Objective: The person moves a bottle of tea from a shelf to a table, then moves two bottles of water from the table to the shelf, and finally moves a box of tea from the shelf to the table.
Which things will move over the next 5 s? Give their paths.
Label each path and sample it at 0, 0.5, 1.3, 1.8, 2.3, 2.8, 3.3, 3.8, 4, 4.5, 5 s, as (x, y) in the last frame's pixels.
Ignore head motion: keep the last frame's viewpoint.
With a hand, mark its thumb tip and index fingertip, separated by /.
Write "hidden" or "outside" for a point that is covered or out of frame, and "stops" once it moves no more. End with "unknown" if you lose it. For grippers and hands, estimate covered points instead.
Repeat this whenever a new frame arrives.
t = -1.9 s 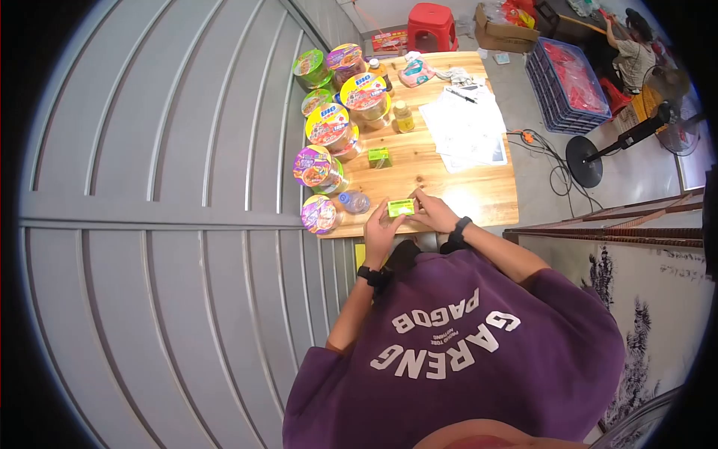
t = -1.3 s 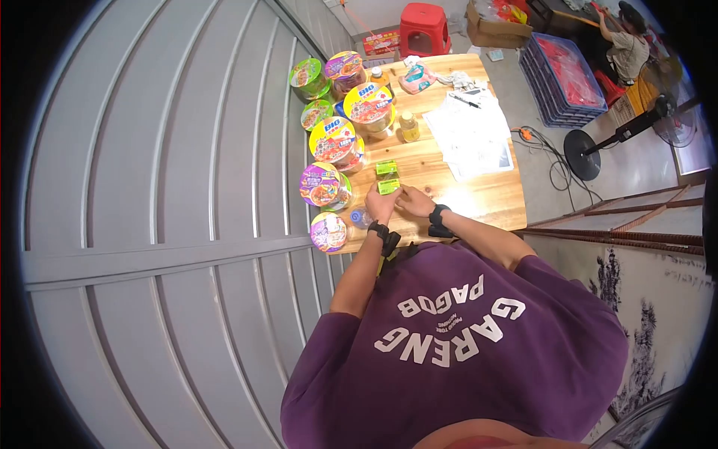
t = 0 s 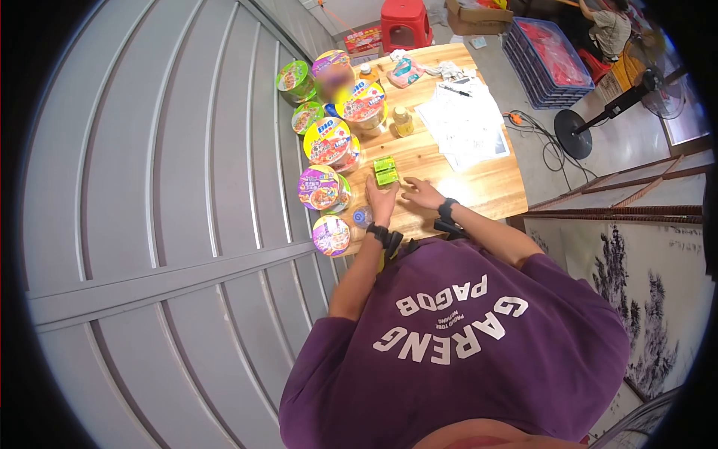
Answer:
left hand: (394, 183)/(368, 174) (404, 242)/(402, 235) (435, 352)/(425, 347) (471, 423)/(468, 419) (476, 447)/(473, 443) outside outside outside outside outside outside
right hand: (402, 196)/(406, 176) (406, 233)/(400, 231) (429, 351)/(420, 351) (470, 423)/(467, 425) (473, 448)/(472, 448) outside outside outside outside outside outside

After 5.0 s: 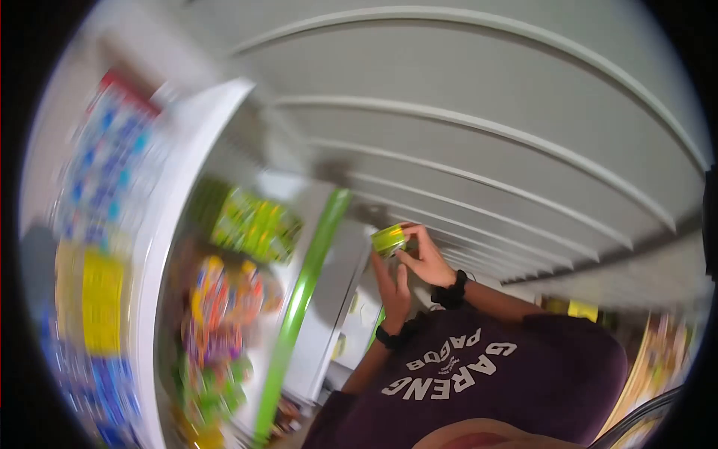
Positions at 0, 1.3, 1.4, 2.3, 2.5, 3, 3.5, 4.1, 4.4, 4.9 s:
small green tea carton: (389, 239) (580, 388) (585, 394) (622, 400) (636, 394) (648, 386) (650, 374) stops
left hand: (403, 264)/(374, 247) (574, 389)/(585, 379) (580, 394)/(590, 385) (622, 400)/(627, 391) (632, 398)/(645, 389) (646, 394)/(655, 382) (646, 381)/(652, 370) (649, 379)/(656, 365) (647, 380)/(656, 366) (639, 379)/(639, 376)
right hand: (397, 256)/(401, 232) (577, 403)/(589, 394) (581, 409)/(593, 401) (622, 410)/(627, 409) (636, 402)/(640, 402) (650, 394)/(652, 394) (655, 385)/(652, 384) (654, 379)/(652, 376) (652, 383)/(649, 379) (643, 378)/(639, 378)

